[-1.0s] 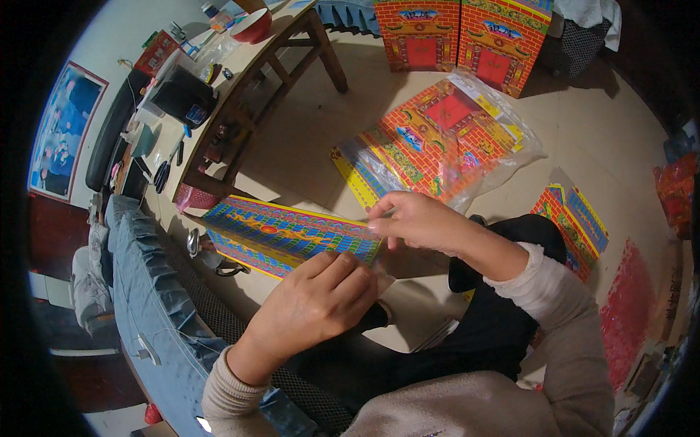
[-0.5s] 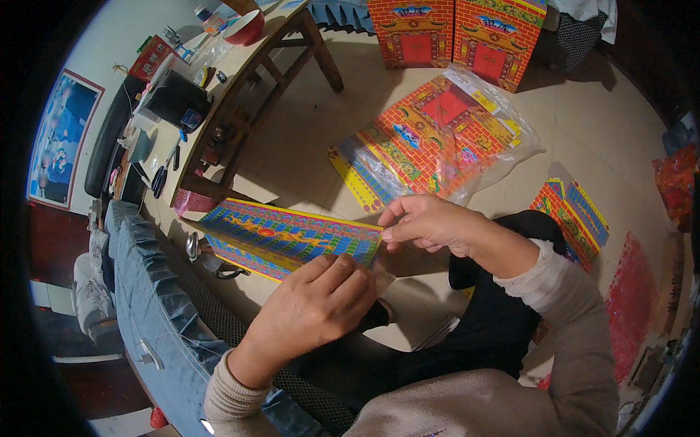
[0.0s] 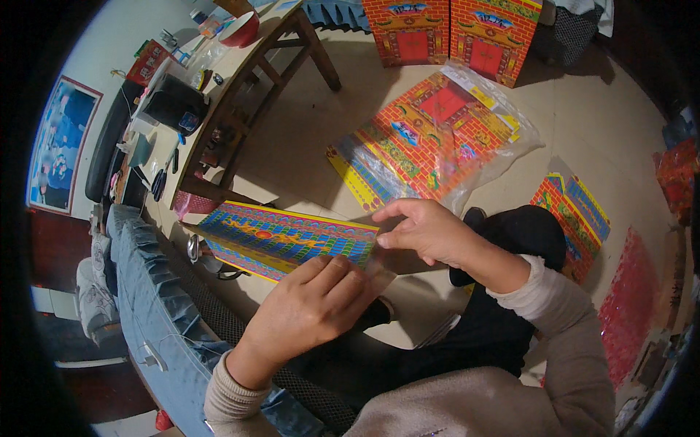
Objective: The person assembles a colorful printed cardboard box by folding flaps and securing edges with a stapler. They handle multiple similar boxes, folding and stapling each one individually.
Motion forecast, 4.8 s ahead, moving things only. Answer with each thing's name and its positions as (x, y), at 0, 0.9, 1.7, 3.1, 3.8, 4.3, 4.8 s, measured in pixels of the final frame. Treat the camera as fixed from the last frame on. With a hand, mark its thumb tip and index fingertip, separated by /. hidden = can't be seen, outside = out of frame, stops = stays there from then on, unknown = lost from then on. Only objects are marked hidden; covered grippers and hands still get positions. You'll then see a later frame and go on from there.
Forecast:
colorful printed cardboard house-shaped box: (295, 239) (326, 235) (344, 246) (365, 229) (280, 230) (265, 243) (266, 239)
left hand: (341, 303)/(361, 279) (333, 294)/(357, 273) (286, 285)/(302, 267) (323, 267)/(343, 241) (346, 269)/(356, 246) (357, 264)/(366, 248) (362, 260)/(364, 250)
right hand: (378, 241)/(377, 223) (398, 294)/(389, 268) (499, 248)/(501, 244) (529, 245)/(526, 246) (404, 287)/(409, 277) (377, 284)/(375, 277) (371, 281)/(371, 269)

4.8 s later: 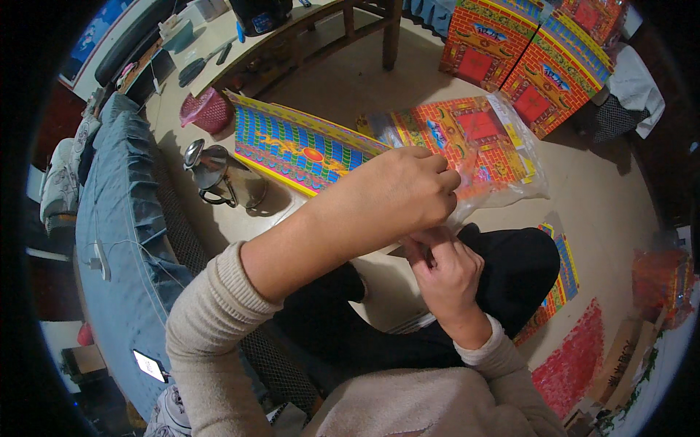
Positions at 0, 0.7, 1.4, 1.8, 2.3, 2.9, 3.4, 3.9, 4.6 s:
colorful printed cardboard house-shaped box: (319, 156) (327, 159) (339, 156) (363, 149) (418, 190) (396, 191) (390, 192) (398, 197) (398, 144)
left hand: (420, 212)/(427, 203) (410, 222)/(429, 211) (413, 221)/(426, 206) (410, 218)/(428, 202) (382, 207)/(404, 193) (343, 193)/(362, 184) (334, 196)/(356, 188) (350, 207)/(372, 195) (408, 194)/(431, 180)
right hand: (405, 241)/(414, 228) (410, 245)/(429, 221) (429, 236)/(435, 222) (413, 240)/(412, 229) (532, 243)/(531, 237) (491, 275)/(492, 276) (484, 280)/(479, 282) (480, 277)/(481, 279) (483, 238)/(496, 233)

